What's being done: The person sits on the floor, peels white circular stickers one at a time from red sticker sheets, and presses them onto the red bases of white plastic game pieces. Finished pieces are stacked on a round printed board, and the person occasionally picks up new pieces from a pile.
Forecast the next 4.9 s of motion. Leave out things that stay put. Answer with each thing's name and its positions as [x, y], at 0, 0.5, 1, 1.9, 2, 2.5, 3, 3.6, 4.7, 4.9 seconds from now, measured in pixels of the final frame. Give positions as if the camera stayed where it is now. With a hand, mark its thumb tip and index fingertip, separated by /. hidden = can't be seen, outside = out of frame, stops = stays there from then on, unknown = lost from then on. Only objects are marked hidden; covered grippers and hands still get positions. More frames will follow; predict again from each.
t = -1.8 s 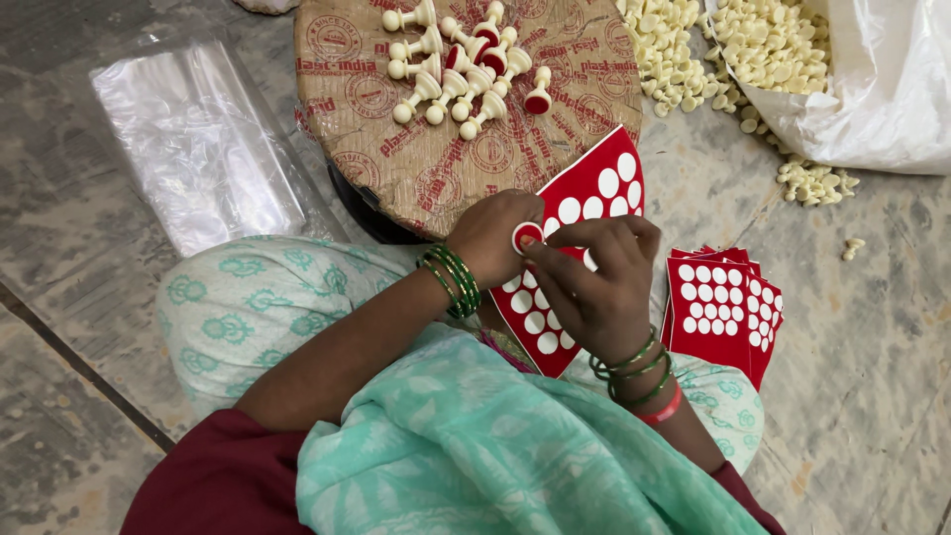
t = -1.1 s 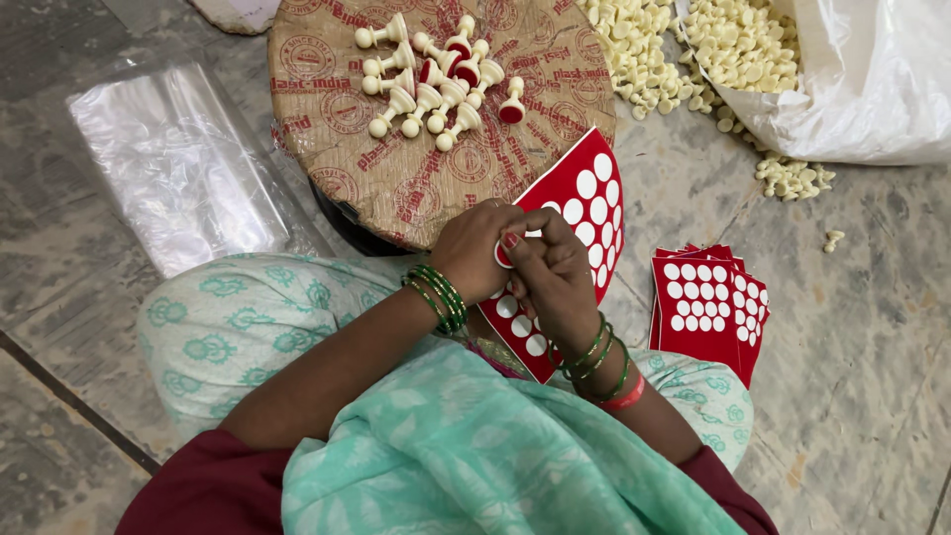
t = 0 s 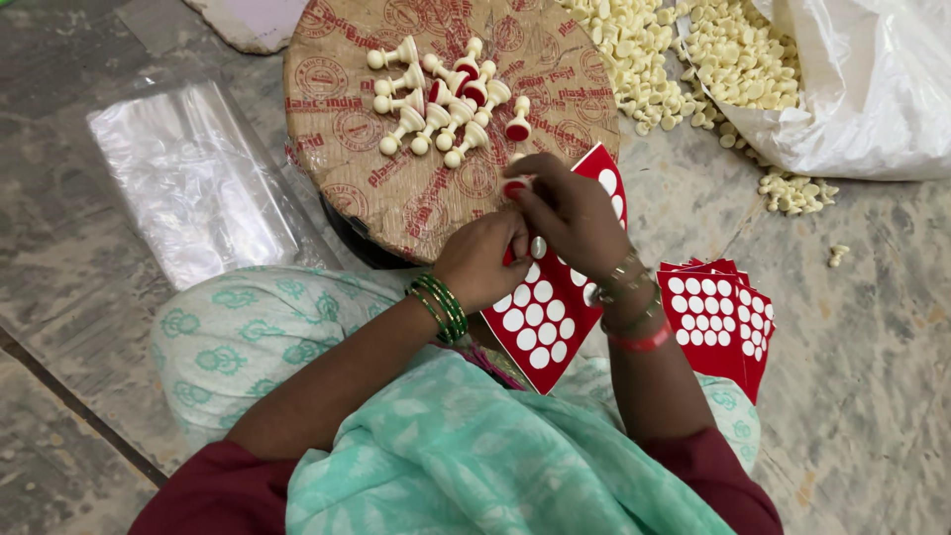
red sticker sheet with white circles: [553, 275] [562, 262] [576, 237] [591, 141] [592, 140] [580, 193] [561, 227] [580, 191] [584, 205] [589, 203]
white plastic pawn: [514, 186] [481, 145] stops
white plastic pawn: hidden hidden [649, 131] [628, 85] [629, 89] hidden hidden [545, 180] [550, 186] [554, 186]
left hand: [525, 262]/[514, 248] [522, 256]/[507, 243] [555, 253]/[565, 240] [562, 159]/[566, 151] [562, 159]/[566, 151] [550, 190]/[552, 181] [532, 219]/[535, 209] [559, 197]/[551, 196] [558, 200]/[555, 182] [565, 200]/[559, 186]
right hand: [519, 195]/[516, 176] [616, 188]/[630, 158] [632, 225]/[636, 190] [583, 93]/[593, 70] [587, 97]/[597, 80] [561, 224]/[565, 213] [609, 238]/[611, 235] [550, 221]/[582, 194] [661, 214]/[683, 202] [641, 251]/[657, 255]

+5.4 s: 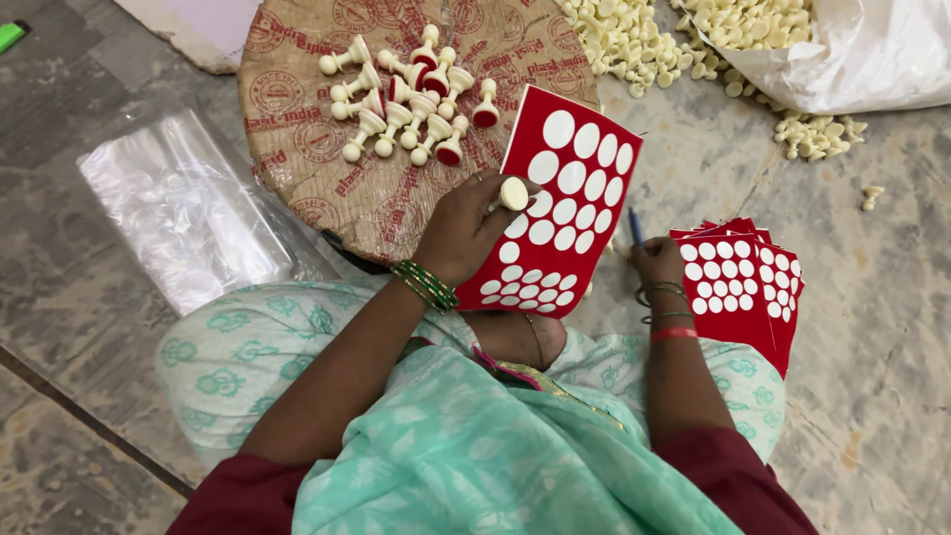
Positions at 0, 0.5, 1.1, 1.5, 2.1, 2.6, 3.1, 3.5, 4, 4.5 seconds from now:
white plastic pawn: [513, 195] [515, 198] [531, 211] [529, 215] [529, 213] [524, 212] [525, 211] [524, 212] [528, 214] [530, 219]
blue craft knife: [635, 230] [568, 216] [557, 225] [549, 232] [548, 231] [543, 236] [545, 232] [545, 233] [543, 240] [553, 226]
left hand: [517, 209]/[528, 189] [520, 213]/[536, 183] [523, 230]/[541, 185] [516, 225]/[535, 186] [519, 228]/[534, 190] [507, 225]/[529, 186] [514, 226]/[533, 189] [512, 225]/[532, 191] [516, 226]/[533, 189] [521, 235]/[538, 203]
right hand: [628, 237]/[644, 238] [570, 234]/[567, 213] [524, 236]/[570, 249] [524, 239]/[546, 253] [518, 235]/[548, 252] [521, 228]/[535, 258] [519, 228]/[546, 253] [517, 229]/[552, 256] [521, 235]/[538, 262] [515, 244]/[546, 222]

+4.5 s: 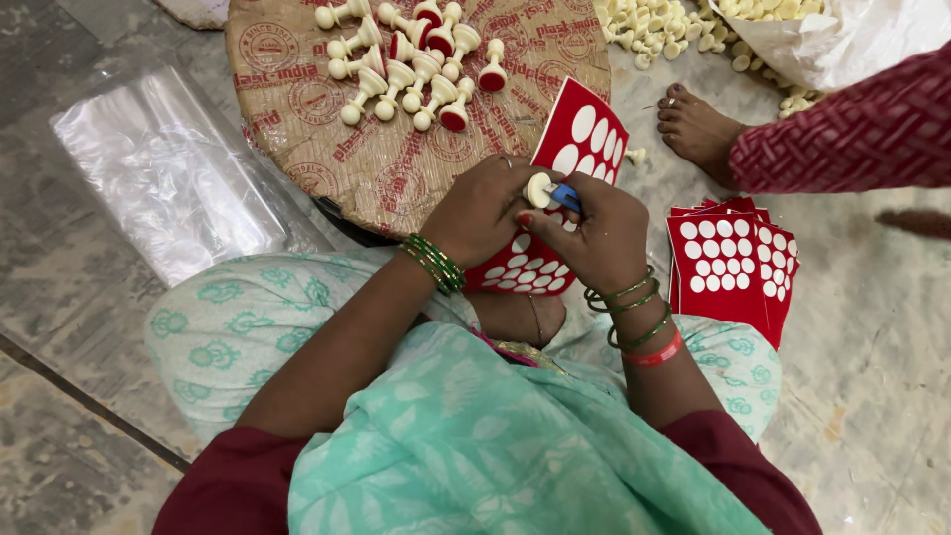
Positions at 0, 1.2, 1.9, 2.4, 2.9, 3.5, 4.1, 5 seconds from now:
red sticker sheet with white circles: [557, 193] [556, 203] [553, 202] [553, 199] [554, 202] [555, 202] [554, 176] [602, 166]
white plastic pawn: [539, 190] [539, 193] [538, 193] [541, 192] [540, 187] [532, 190] [509, 158] [495, 179]
blue craft knife: [566, 198] [565, 209] [566, 204] [570, 198] [639, 184] [637, 182] [640, 236] hidden
left hand: [530, 207]/[548, 174] [526, 211]/[538, 184] [525, 209]/[540, 183] [528, 208]/[538, 182] [530, 202]/[541, 179] [530, 202]/[548, 177] [515, 168]/[535, 141] [508, 187]/[529, 188]
right hand: [524, 216]/[555, 194] [523, 212]/[560, 210] [524, 214]/[562, 211] [527, 212]/[570, 205] [593, 177]/[607, 192] [592, 185]/[592, 177] [646, 172]/[648, 173] [680, 151]/[681, 155]

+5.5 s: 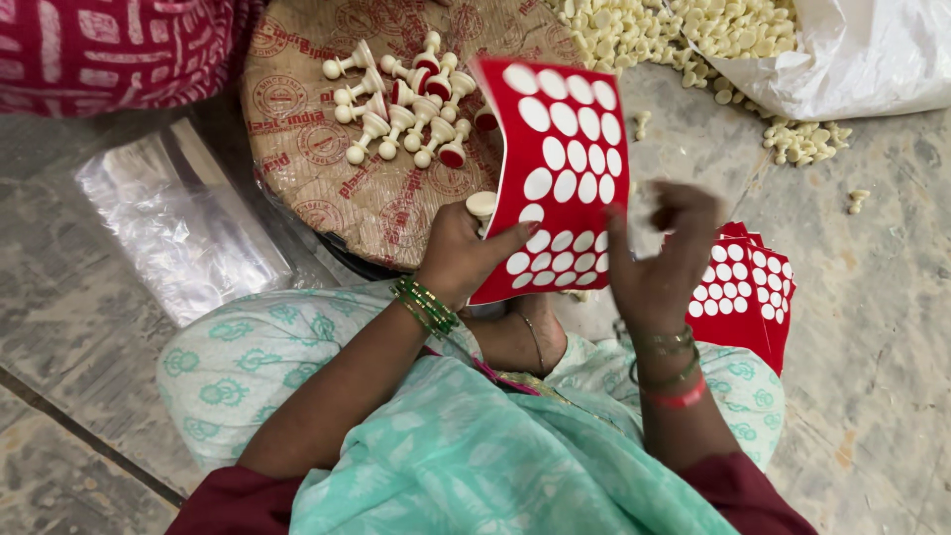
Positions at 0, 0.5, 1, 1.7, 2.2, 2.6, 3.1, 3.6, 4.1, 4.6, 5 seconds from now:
red sticker sheet with white circles: [557, 181] [544, 200] [541, 201] [546, 172] [583, 161] [591, 167] [598, 167] [606, 165] [606, 165] [604, 165] [596, 168]
white plastic pawn: [483, 205] [509, 216] [505, 217] [495, 213] [528, 231] [536, 234] [544, 233] [548, 234] [547, 234] stops
round red sticker: hidden hidden hidden hidden [520, 233] [534, 230] [541, 229] stops
left hand: [533, 231]/[534, 216] [552, 241]/[552, 225] [544, 237]/[535, 215] [523, 234]/[516, 209] [533, 252]/[521, 224] [540, 254]/[526, 225] [548, 254]/[534, 228] [549, 258]/[537, 221] [549, 259]/[536, 226] stops
right hand: [607, 210]/[656, 189] [563, 255]/[570, 228] [569, 237]/[561, 229] [556, 229]/[557, 222] [532, 245]/[542, 253] [541, 240]/[547, 247] [552, 237]/[558, 250] [553, 242]/[560, 252] [552, 241]/[558, 251] [552, 251]/[546, 247] [559, 252]/[563, 204]

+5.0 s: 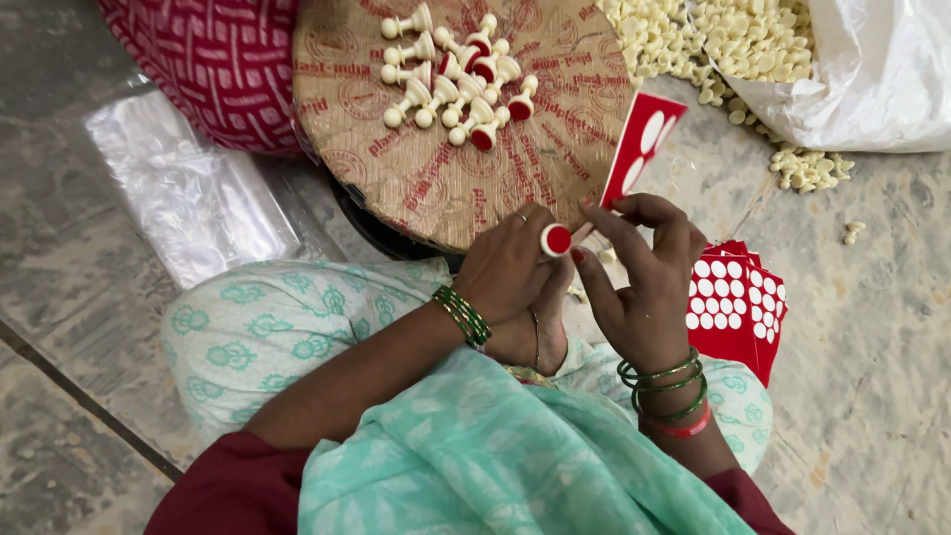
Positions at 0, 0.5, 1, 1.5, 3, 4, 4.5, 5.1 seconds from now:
red sticker sheet with white circles: [621, 178] [572, 258] [683, 232] [579, 208] [588, 200] [596, 207] [587, 210] [578, 216]
white plastic pawn: [556, 239] [530, 244] [470, 199] [467, 183] [417, 154] hidden hidden hidden
round red sticker: [557, 239] [535, 244] [470, 199] [468, 183] [417, 154] hidden hidden hidden
left hand: [558, 258]/[547, 226] [552, 257]/[541, 245] [491, 186]/[494, 201] [500, 182]/[468, 183] [430, 138]/[423, 144] [513, 187]/[482, 98] [521, 150]/[506, 78] [521, 225]/[508, 188]
right hand: [578, 255]/[589, 210] [593, 226]/[609, 237] [720, 210]/[725, 234] [565, 161]/[575, 168] [532, 154]/[542, 157] [535, 153]/[546, 156] [527, 157]/[540, 161] [522, 160]/[533, 163]

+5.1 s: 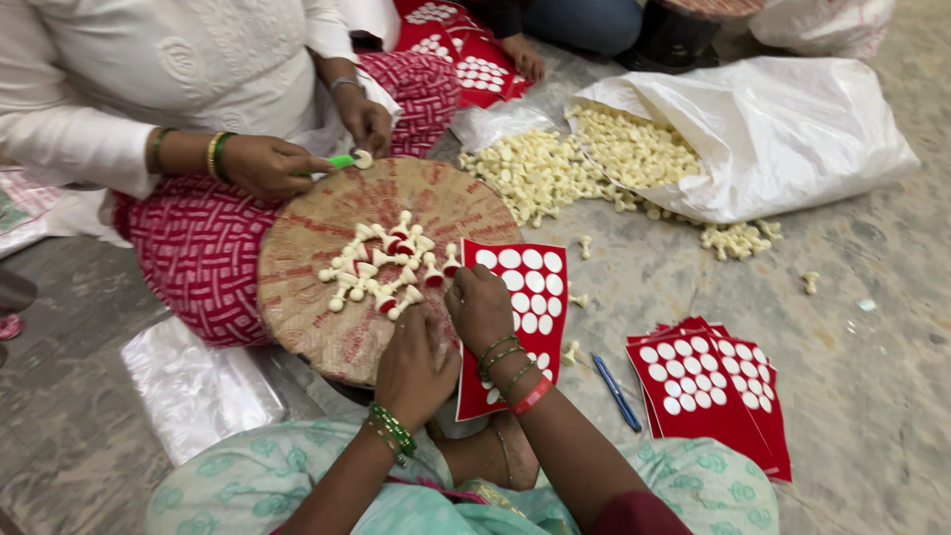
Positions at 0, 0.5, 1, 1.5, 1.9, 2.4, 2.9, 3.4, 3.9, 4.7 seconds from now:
red sticker sheet with white circles: [514, 327] [482, 335] [450, 320] [452, 342] [460, 337] [478, 327] [490, 318] [491, 317] [520, 369] [669, 334]
left hand: [454, 347]/[434, 318] [442, 383]/[429, 353] [411, 390]/[392, 349] [402, 368]/[421, 353] [406, 353]/[428, 336] [420, 346]/[443, 330] [441, 339]/[459, 328] [443, 339]/[460, 327] [482, 365]/[506, 351] [499, 467]/[485, 435]
right hand: [452, 290]/[460, 291] [422, 296]/[431, 294] [387, 296]/[397, 292] [428, 279]/[438, 281] [551, 304]/[567, 306] [491, 362]/[500, 330] [548, 338]/[560, 312] [562, 325]/[574, 314] [589, 279]/[580, 261] [703, 326]/[722, 319]

